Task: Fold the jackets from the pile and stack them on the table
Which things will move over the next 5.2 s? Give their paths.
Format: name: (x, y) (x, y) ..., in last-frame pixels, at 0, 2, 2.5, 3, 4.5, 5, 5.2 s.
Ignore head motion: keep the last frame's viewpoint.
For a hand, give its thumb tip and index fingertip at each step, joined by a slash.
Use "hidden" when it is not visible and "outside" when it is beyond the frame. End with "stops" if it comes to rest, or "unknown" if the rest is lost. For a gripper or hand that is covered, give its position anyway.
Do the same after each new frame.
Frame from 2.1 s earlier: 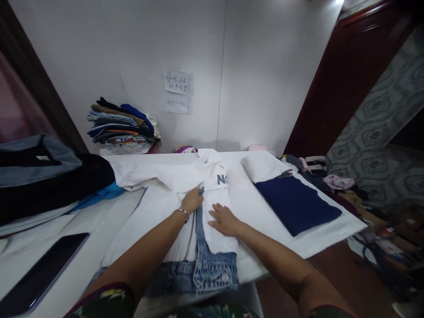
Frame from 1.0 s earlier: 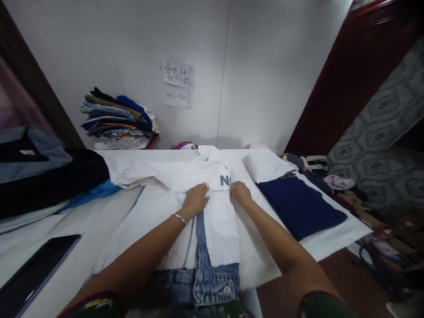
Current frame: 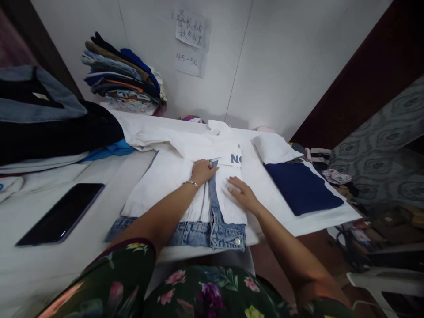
right hand: (227, 188)/(226, 181) (209, 212)/(212, 196) unknown

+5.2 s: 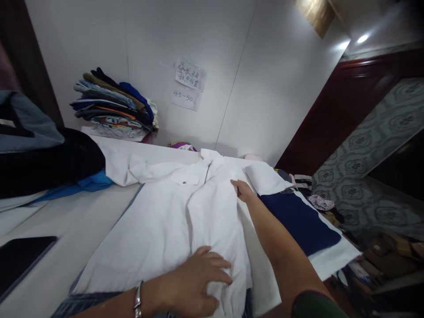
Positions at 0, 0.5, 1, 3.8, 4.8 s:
white hooded jacket with denim trim: (185, 223) (185, 223) (185, 224) (185, 230) (187, 237)
left hand: outside/(235, 288) outside/(235, 298) outside/(233, 297) (183, 234)/(196, 232) (122, 243)/(113, 227)
right hand: (227, 183)/(228, 184) (224, 178)/(229, 168) (225, 193)/(227, 189) (212, 243)/(206, 229) unknown

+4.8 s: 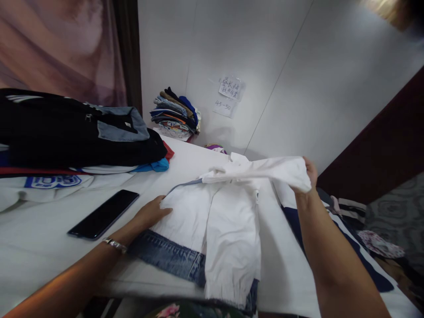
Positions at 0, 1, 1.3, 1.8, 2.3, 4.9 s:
white hooded jacket with denim trim: (211, 221) (228, 223) (229, 225) (229, 223) (229, 220) (220, 220)
left hand: (170, 208)/(166, 197) (238, 236)/(237, 227) (226, 251)/(231, 242) (212, 224)/(215, 219) (206, 237)/(207, 222) (186, 180)/(186, 176)

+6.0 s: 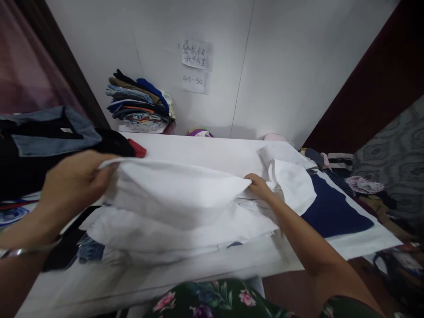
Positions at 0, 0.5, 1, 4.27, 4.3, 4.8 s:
white hooded jacket with denim trim: (195, 212) (201, 203) (197, 203) (199, 214) stops
left hand: (111, 164)/(120, 159) (188, 148)/(186, 143) (150, 156)/(147, 160) (46, 277)/(40, 271) (46, 277)/(40, 271) (104, 228)/(98, 223)
right hand: (247, 185)/(243, 183) (247, 173)/(249, 168) (249, 170)/(249, 172) (245, 261)/(237, 246) (242, 262)/(235, 243) (236, 228)/(236, 219)

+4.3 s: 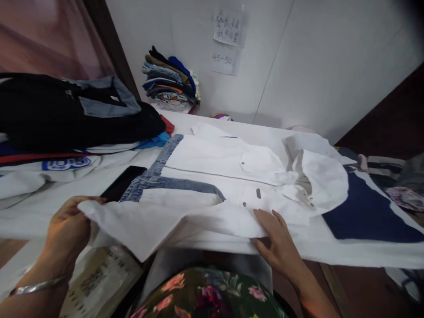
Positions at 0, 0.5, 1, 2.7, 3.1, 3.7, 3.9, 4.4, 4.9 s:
white hooded jacket with denim trim: (220, 185) (217, 189) (218, 186) (222, 174) (224, 175) (226, 178) (225, 177) stops
left hand: (103, 207)/(99, 202) (141, 182)/(136, 178) (143, 186)/(140, 175) (163, 169)/(155, 164) unknown
right hand: (258, 236)/(253, 218) (254, 206)/(254, 199) (254, 213)/(253, 215) (259, 185)/(258, 181) (259, 186)/(257, 184) (258, 190)/(256, 185) (258, 189)/(255, 185) (262, 186)/(262, 191) (258, 182)/(258, 180)

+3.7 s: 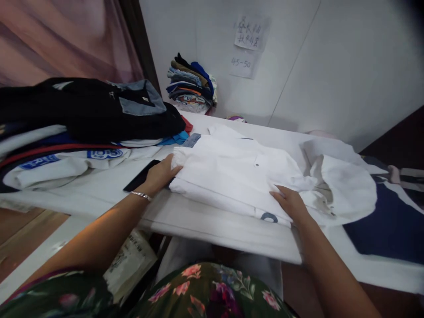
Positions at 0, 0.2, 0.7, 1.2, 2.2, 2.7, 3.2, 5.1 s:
left hand: (181, 165)/(173, 154) (178, 165)/(170, 156) (166, 157)/(165, 152) (188, 158)/(187, 150) (203, 170)/(198, 159) unknown
right hand: (273, 192)/(270, 187) (273, 191)/(270, 187) (277, 188)/(277, 194) (273, 184)/(273, 182) (258, 188)/(258, 176) (279, 203)/(279, 192) (257, 186)/(259, 173) (245, 135)/(248, 135)

